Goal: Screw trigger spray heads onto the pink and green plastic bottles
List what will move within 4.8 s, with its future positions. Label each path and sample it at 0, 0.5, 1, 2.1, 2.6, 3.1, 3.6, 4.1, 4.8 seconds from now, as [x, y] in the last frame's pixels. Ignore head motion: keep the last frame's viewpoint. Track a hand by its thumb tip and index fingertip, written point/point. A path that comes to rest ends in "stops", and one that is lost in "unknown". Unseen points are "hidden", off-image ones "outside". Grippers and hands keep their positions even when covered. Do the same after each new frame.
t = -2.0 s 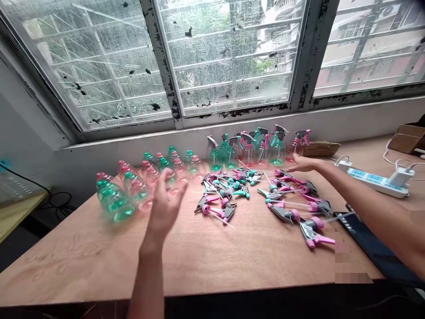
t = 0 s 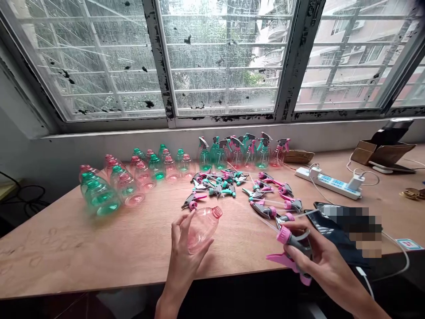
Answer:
translucent pink plastic bottle: [202, 229] [208, 232] [217, 237] [220, 232] [220, 234] [221, 235] [220, 236] [221, 233] [222, 231]
pink and gray trigger spray head: [296, 250] [295, 253] [260, 247] [260, 239] stops
left hand: [206, 235]/[194, 211] [213, 243]/[204, 216] [216, 241]/[200, 211] [220, 248]/[199, 210] [222, 252]/[200, 210] [221, 252]/[202, 212] [221, 251]/[203, 212] [219, 249]/[204, 214] [220, 249]/[201, 211]
right hand: [283, 244]/[280, 231] [282, 249]/[273, 235] [250, 244]/[244, 240] [244, 240]/[246, 232] [244, 241]/[246, 233] [245, 240]/[247, 234] [244, 240]/[246, 232] [245, 237]/[247, 233] [246, 235]/[247, 233]

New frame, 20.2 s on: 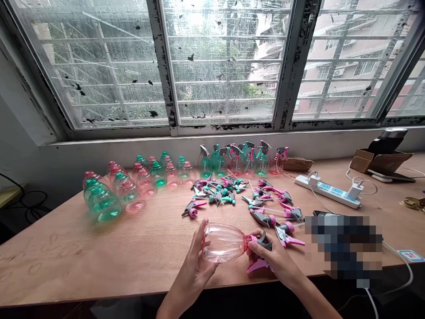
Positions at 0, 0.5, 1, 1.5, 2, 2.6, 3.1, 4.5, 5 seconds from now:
left hand: [217, 258]/[205, 221] [219, 260]/[203, 221] [220, 258]/[203, 219] [220, 260]/[203, 221] [221, 261]/[203, 220] [222, 266]/[203, 221] stops

